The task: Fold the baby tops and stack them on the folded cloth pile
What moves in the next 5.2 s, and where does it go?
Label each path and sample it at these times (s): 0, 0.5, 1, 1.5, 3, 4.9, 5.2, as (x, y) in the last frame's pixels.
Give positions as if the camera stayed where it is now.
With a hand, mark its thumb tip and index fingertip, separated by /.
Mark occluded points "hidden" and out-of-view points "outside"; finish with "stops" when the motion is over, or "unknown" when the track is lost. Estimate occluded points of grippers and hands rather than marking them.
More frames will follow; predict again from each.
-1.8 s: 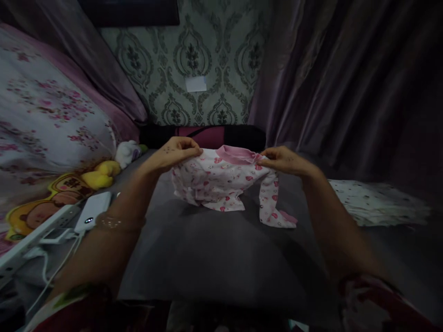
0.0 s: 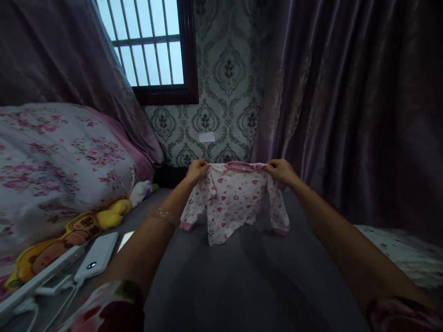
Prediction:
white baby top with pink hearts: (235, 198) (237, 202) (237, 296) (224, 290) (228, 241) (223, 241) (224, 241)
left hand: (209, 166)/(209, 169) (201, 165)/(201, 164) (186, 176)/(184, 175) (203, 223)/(200, 225) (240, 215)/(243, 214) (258, 225)/(254, 215) (257, 225)/(254, 215)
right hand: (264, 166)/(264, 168) (276, 169)/(271, 168) (285, 184)/(284, 188) (249, 227)/(251, 228) (267, 223)/(271, 232) unknown

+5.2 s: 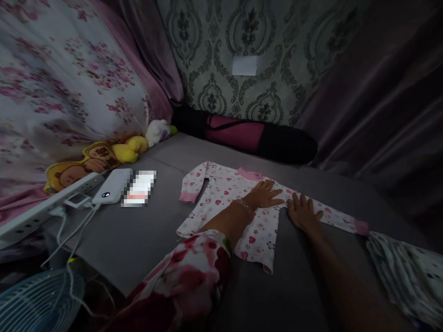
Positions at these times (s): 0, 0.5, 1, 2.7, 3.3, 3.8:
left hand: (281, 203)/(281, 190) (232, 196)/(235, 187) (195, 202)/(195, 195) (171, 157)/(168, 154) (194, 203)/(191, 204) (194, 226)/(189, 215)
right hand: (290, 200)/(294, 195) (289, 198)/(294, 193) (259, 179)/(262, 175) (203, 172)/(211, 166) (250, 234)/(250, 215) (262, 274)/(264, 248)

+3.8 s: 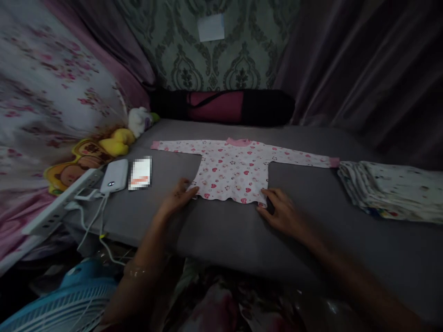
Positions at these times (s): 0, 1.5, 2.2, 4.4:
left hand: (198, 188)/(192, 184) (187, 190)/(188, 187) (204, 171)/(207, 170) (269, 154)/(267, 148)
right hand: (259, 208)/(259, 191) (277, 202)/(261, 198) (262, 172)/(253, 168) (324, 148)/(325, 151)

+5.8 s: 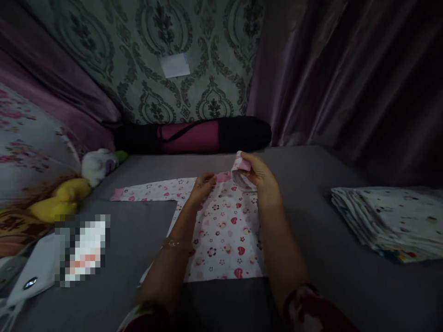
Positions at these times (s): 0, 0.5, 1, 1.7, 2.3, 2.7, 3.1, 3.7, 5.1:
left hand: (217, 176)/(216, 177) (208, 176)/(205, 181) (201, 181)/(199, 184) (198, 181)/(199, 174) (217, 186)/(215, 178) (215, 185)/(211, 177) (207, 184)/(200, 177) (204, 187)/(199, 178) unknown
right hand: (239, 153)/(242, 155) (228, 163)/(226, 168) (237, 177)/(245, 171) (236, 178)/(244, 171) (220, 184)/(221, 175) (223, 182)/(229, 171) (232, 179)/(245, 173) (231, 180)/(245, 173) (175, 192)/(182, 183)

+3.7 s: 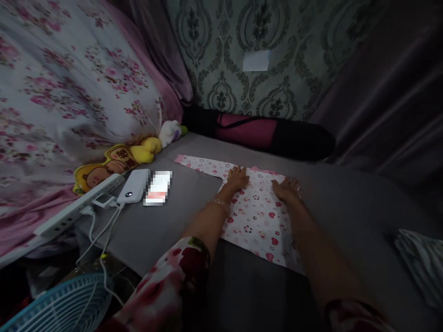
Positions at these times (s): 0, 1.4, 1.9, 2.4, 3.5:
right hand: (274, 180)/(290, 178) (224, 172)/(229, 167) (268, 167)/(251, 172) (276, 176)/(271, 176) (294, 229)/(295, 222)

